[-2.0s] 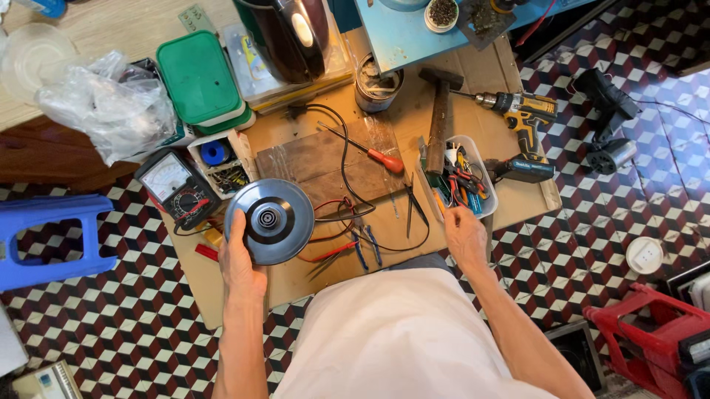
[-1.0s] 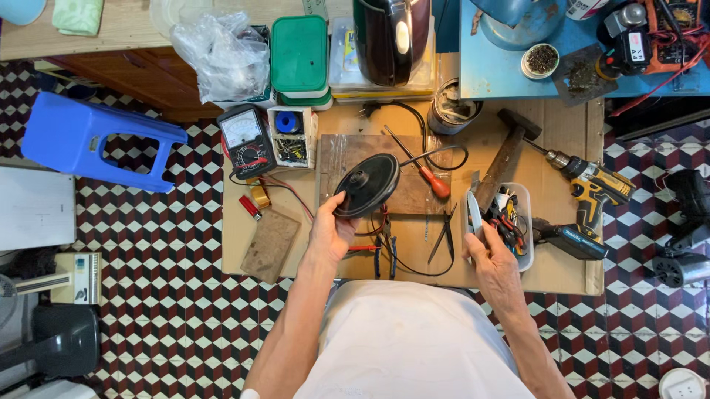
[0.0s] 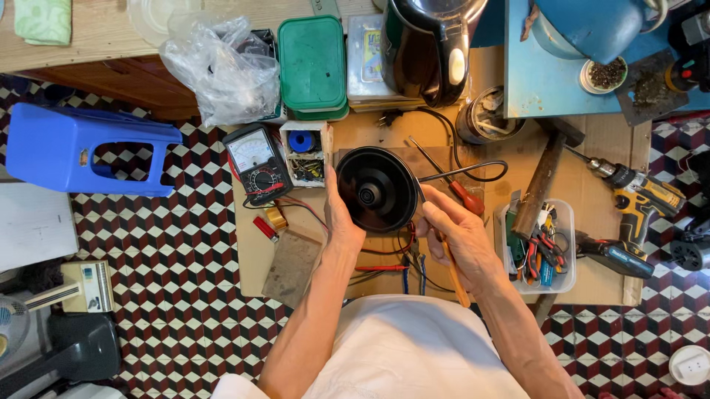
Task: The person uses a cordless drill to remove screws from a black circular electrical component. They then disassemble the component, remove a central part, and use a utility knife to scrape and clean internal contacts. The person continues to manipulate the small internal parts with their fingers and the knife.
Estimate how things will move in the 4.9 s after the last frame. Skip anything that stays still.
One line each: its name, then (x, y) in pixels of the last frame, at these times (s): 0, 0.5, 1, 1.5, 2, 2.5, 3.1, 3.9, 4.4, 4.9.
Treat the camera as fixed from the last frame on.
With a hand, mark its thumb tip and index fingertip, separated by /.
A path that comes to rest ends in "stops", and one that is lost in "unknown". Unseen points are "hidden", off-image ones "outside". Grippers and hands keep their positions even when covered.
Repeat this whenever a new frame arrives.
black round kettle base with cord: (377, 191) (376, 191) (380, 193) (375, 186) (377, 197) (385, 207) (371, 197) (402, 193) (406, 196) (418, 197)
black round cover with center hole: (377, 191) (376, 192) (381, 192) (376, 186) (377, 197) (387, 206) (439, 255) (433, 248) stops
small black round connector: (368, 195) (370, 197) (376, 202) (366, 192) (369, 199) (381, 205) (364, 192) (407, 201) (464, 212) (464, 218)
orange-handled knife: (447, 253) (453, 258) (460, 258) (441, 271) (424, 282) (424, 272) (498, 312) (423, 204) (484, 252) (487, 261)
left hand: (328, 172)/(348, 165) (322, 169)/(349, 168) (328, 173)/(351, 171) (326, 169)/(357, 158) (328, 184)/(351, 177) (344, 196)/(364, 186) (336, 177)/(352, 175) (369, 172)/(383, 169) (368, 172)/(380, 171) (383, 181)/(387, 180)
right hand: (432, 209)/(421, 190) (432, 211)/(422, 190) (437, 209)/(428, 189) (416, 219)/(413, 223) (399, 225)/(401, 242) (402, 225)/(405, 240) (459, 271)/(469, 289) (392, 208)/(413, 189) (466, 223)/(467, 201) (470, 235)/(471, 206)

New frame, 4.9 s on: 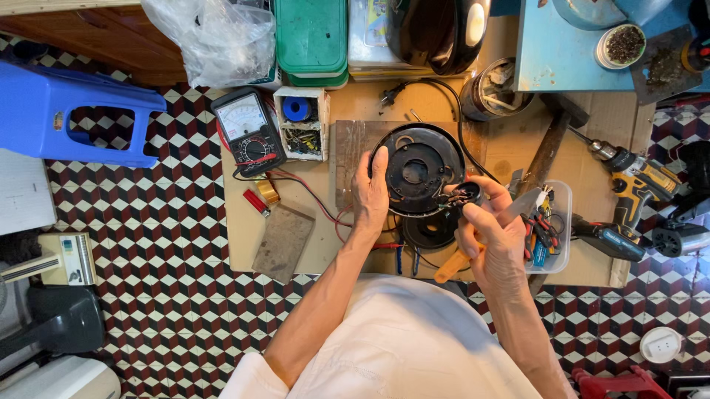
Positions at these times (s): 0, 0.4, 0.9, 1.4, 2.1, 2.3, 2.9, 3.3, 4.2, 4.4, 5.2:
black round kettle base with cord: (418, 171) (419, 167) (438, 161) (432, 157) stops
small black round connector: (467, 193) (530, 180) (518, 162) (478, 134) (454, 106) (448, 104) (449, 106) (447, 105) (441, 110) (425, 109) (431, 112)
orange-handled knife: (488, 237) (538, 227) (522, 214) (487, 181) (473, 149) (471, 146) (475, 143) (478, 142) (477, 149) stops
left hand: (382, 152)/(386, 152) (384, 150)/(380, 152) (413, 137)/(404, 126) (454, 159)/(449, 144) (451, 135)/(443, 130) (447, 134)/(440, 129) (445, 134)/(438, 127) (442, 134)/(437, 128) (451, 133)/(432, 88) (418, 117)/(418, 118) (411, 115)/(429, 121)
right hand: (473, 210)/(474, 180) (538, 196)/(535, 170) (539, 179)/(525, 152) (502, 145)/(481, 119) (480, 107)/(450, 89) (474, 106)/(445, 88) (472, 108)/(448, 90) (468, 108)/(450, 94) (460, 112)/(450, 107) (463, 113)/(450, 104) (449, 118)/(443, 108)

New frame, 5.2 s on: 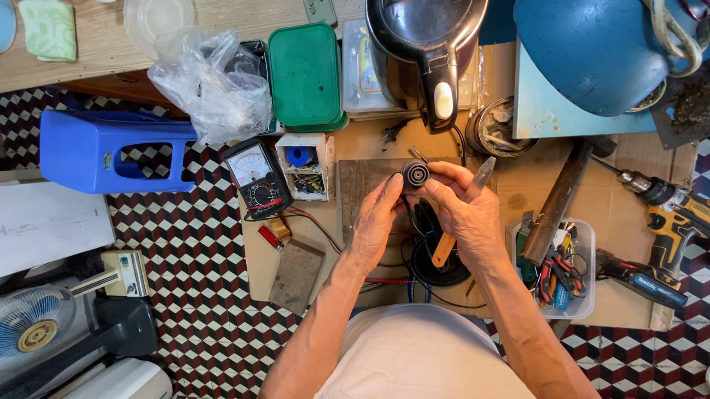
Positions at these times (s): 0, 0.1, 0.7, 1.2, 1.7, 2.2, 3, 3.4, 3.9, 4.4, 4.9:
small black round connector: (416, 174) (416, 175) (418, 175) (421, 176) (427, 181) (430, 180) (427, 182) (428, 182) (425, 181) (423, 182) (430, 181)
left hand: (394, 178)/(417, 180) (396, 180)/(416, 176) (397, 179)/(416, 176) (400, 184)/(416, 175) (436, 208)/(426, 174) (441, 212)/(413, 160) (437, 216)/(414, 165) stops
right hand: (432, 184)/(430, 168) (433, 184)/(431, 168) (434, 182)/(434, 167) (438, 184)/(436, 169) (447, 179)/(434, 172) stops

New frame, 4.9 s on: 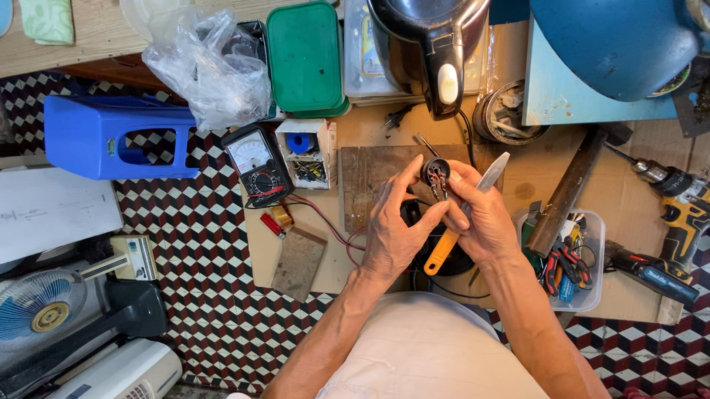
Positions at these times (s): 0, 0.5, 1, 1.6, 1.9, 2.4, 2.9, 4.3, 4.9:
small black round connector: (436, 172) (442, 175) (457, 183) (464, 189) (465, 191) (458, 186) (462, 185) (469, 187) (470, 192)
orange-handled knife: (466, 215) (469, 216) (465, 228) (468, 232) (466, 233) (489, 220) (492, 220) (490, 225) (485, 232)
left hand: (444, 206)/(418, 157) (436, 202)/(428, 196) (453, 211)/(440, 207) (456, 218)/(446, 220) (453, 219)/(446, 216) (440, 206)/(434, 195) (438, 193)/(440, 189) (445, 205)/(437, 202) (448, 210)/(441, 205)
right hand: (456, 174)/(440, 166) (460, 178)/(443, 166) (469, 186)/(450, 174) (476, 194)/(456, 176) (476, 194)/(456, 178) (460, 184)/(466, 186) (462, 184)/(470, 185) (474, 186)/(470, 184) (477, 196)/(468, 188)

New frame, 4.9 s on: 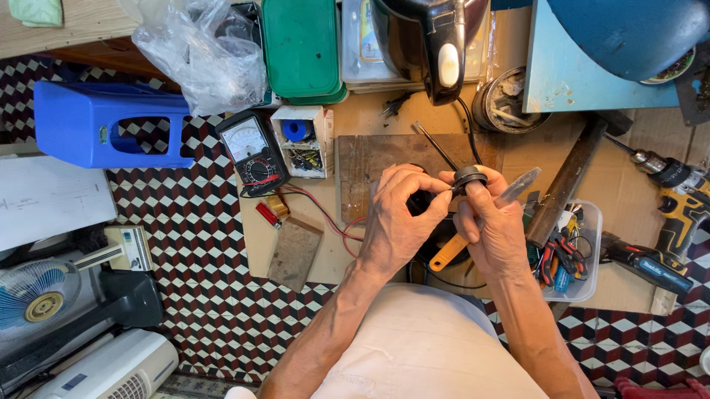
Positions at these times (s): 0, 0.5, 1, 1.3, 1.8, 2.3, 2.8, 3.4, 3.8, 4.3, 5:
black round kettle base with cord: (419, 202) (419, 202) (419, 202) (419, 202) (419, 202) (419, 202) (419, 202) (419, 202) (419, 202) (419, 202) (398, 233)
small black round connector: (469, 178) (441, 176) (434, 182) (431, 181) (429, 181) (429, 182) (426, 185) (427, 185) (394, 175) (357, 172) (394, 177)
orange-handled knife: (484, 219) (477, 218) (470, 221) (471, 219) (469, 219) (469, 221) (469, 221) (468, 222) (482, 227) (574, 234) (507, 252)
left hand: (447, 197)/(439, 191) (422, 187)/(423, 190) (422, 190)/(422, 173) (420, 189)/(420, 174) (418, 190)/(418, 178) (415, 189)/(418, 178) (416, 191)/(418, 182) (419, 191)/(419, 181) (391, 183)/(393, 171) (353, 182)/(358, 175) (383, 175)/(393, 164)
right hand: (476, 184)/(467, 175) (460, 180)/(447, 171) (453, 186)/(436, 179) (451, 185)/(436, 181) (453, 183)/(436, 184) (453, 183)/(435, 184) (449, 185)/(432, 186) (449, 184)/(436, 192) (464, 190)/(456, 184) (564, 192)/(564, 179) (484, 218)/(480, 214)

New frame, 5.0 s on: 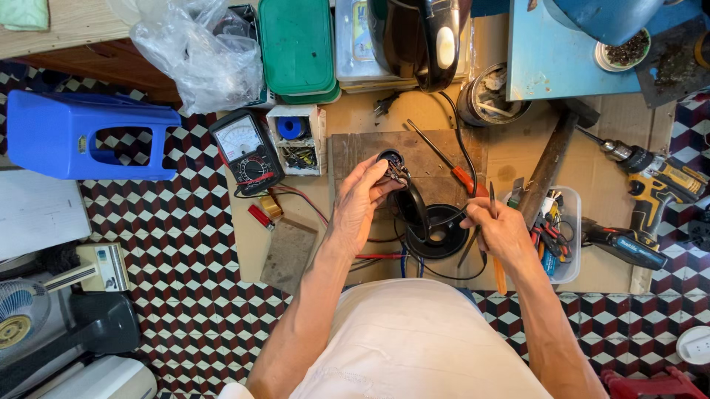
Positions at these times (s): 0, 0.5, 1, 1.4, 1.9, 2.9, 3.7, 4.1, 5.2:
small black round connector: (390, 167) (394, 168) (397, 169) (397, 168) (387, 165) (375, 169) (370, 176) stops
orange-handled knife: (496, 238) (491, 230) (449, 211) (444, 208) (429, 200) (436, 212) (423, 215) (417, 216) (449, 221)
left hand: (380, 165)/(388, 156) (381, 165)/(388, 165) (385, 168)/(391, 165) (383, 167)/(391, 161) (377, 166)/(389, 156) (357, 168)/(382, 148) (355, 173)/(377, 154) (354, 176)/(379, 157) (352, 171)/(373, 158)
right hand: (473, 207)/(468, 205) (468, 201)/(460, 203) (425, 180)/(420, 184) (414, 183)/(414, 183) (402, 189)/(409, 181) (413, 194)/(414, 185) (406, 199)/(404, 191) (387, 198)/(383, 200) (428, 191)/(423, 181)

